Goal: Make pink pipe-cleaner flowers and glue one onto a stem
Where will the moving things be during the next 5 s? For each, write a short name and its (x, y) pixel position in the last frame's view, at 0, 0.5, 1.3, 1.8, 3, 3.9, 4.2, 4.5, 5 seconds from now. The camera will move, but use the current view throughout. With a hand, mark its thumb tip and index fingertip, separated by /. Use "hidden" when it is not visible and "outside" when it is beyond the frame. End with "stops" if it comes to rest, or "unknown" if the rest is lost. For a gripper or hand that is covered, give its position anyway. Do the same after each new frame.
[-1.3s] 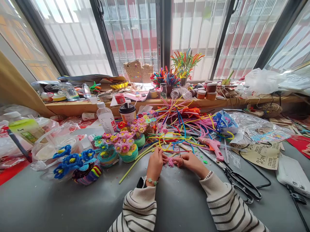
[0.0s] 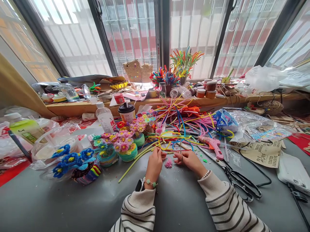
small silver scissors: (181, 153) (179, 158) (177, 160) (181, 154) (184, 150) (185, 147) (187, 144) (180, 150) (176, 158)
pink pipe-cleaner flower with stem: (158, 132) (161, 136) (158, 138) (157, 134) (160, 131) (179, 139) (176, 131) (169, 127) (168, 130)
left hand: (162, 150)/(164, 153) (162, 155)/(163, 158) (161, 158)/(162, 161) (163, 153)/(164, 157) (168, 150)/(166, 153) (179, 147)/(181, 146) (178, 138)/(178, 141) (171, 133)/(172, 135) (171, 135)/(171, 136)
right hand: (174, 154)/(174, 163) (174, 160)/(177, 170) (172, 163)/(172, 170) (175, 155)/(173, 160) (179, 150)/(177, 157) (177, 152)/(174, 154) (180, 147)/(178, 153) (180, 153)/(173, 161) (173, 166)/(176, 174)

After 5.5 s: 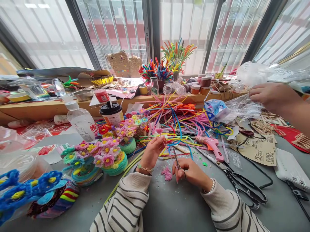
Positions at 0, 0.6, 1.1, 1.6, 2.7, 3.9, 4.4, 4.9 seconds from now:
small silver scissors: (178, 165) (175, 168) (171, 172) (171, 169) (171, 171) (172, 170) (172, 170) (180, 160)
pink pipe-cleaner flower with stem: (159, 132) (157, 132) (158, 133) (154, 131) stops
right hand: (179, 173)/(177, 184) (175, 178)/(172, 181) (173, 188)/(172, 188) (170, 180)/(175, 189) (172, 178)/(172, 189) (168, 172)/(178, 185) (171, 177)/(174, 187) (174, 163)/(184, 170)

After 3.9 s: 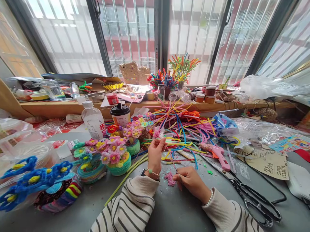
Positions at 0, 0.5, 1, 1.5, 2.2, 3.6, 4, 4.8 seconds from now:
small silver scissors: (176, 172) (177, 172) (185, 164) (185, 167) (182, 170) (182, 170) (182, 170) hidden
black smartphone: hidden hidden hidden hidden (81, 207) (162, 150) (166, 155) (174, 148)
left hand: (166, 139)/(163, 143) (167, 139)/(165, 143) (166, 139)/(164, 144) (167, 139)/(165, 144) (169, 141)/(166, 146) (160, 144)/(162, 141) (161, 139)/(182, 151) (175, 146)/(174, 141)
right hand: (173, 174)/(182, 191) (176, 179)/(178, 192) (178, 168)/(188, 176) (191, 163)/(190, 163) (90, 229)/(105, 187) (180, 157)/(166, 136) (185, 148)/(179, 123) (178, 158)/(173, 143)

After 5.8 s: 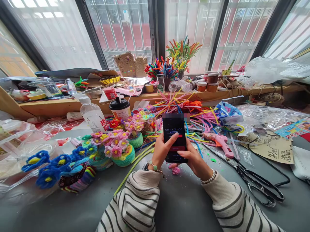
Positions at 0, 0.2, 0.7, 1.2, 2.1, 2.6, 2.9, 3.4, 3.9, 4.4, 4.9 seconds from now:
left hand: (177, 136)/(176, 135) (178, 136)/(176, 135) (167, 131)/(175, 133) (166, 130)/(177, 132) (176, 135)/(177, 135) (166, 130)/(174, 136) (166, 129)/(175, 137) (165, 129)/(173, 136) (175, 135)/(176, 137) (170, 131)/(176, 135) (175, 134)/(176, 137)
right hand: (179, 153)/(176, 136) (179, 152)/(176, 135) (185, 144)/(176, 139) (182, 148)/(176, 135) (182, 150)/(174, 137) (181, 151)/(172, 139) (181, 151)/(172, 139) (179, 152)/(172, 142) (182, 148)/(174, 137) stops

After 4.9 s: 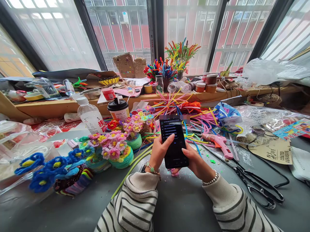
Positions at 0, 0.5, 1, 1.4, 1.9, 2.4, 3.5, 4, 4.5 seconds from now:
left hand: (173, 135)/(175, 138) (156, 128)/(173, 130) (168, 132)/(175, 137) (175, 136)/(175, 138) (168, 131)/(175, 138) (168, 131)/(174, 138) (161, 131)/(177, 132) stops
right hand: (182, 149)/(173, 138) (179, 153)/(171, 141) (180, 151)/(172, 139) (181, 151)/(173, 138) (180, 151)/(172, 138) (179, 152)/(172, 139) (183, 141)/(170, 144) stops

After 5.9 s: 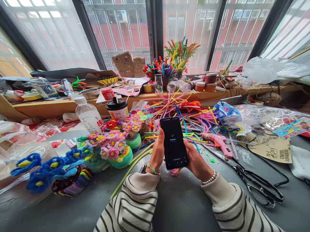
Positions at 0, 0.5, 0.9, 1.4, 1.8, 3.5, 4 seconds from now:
right hand: (182, 141)/(169, 145) (182, 141)/(169, 144) (180, 143)/(170, 144) (181, 143)/(171, 145) (181, 143)/(171, 145) (180, 139)/(172, 152) (179, 157)/(169, 150)

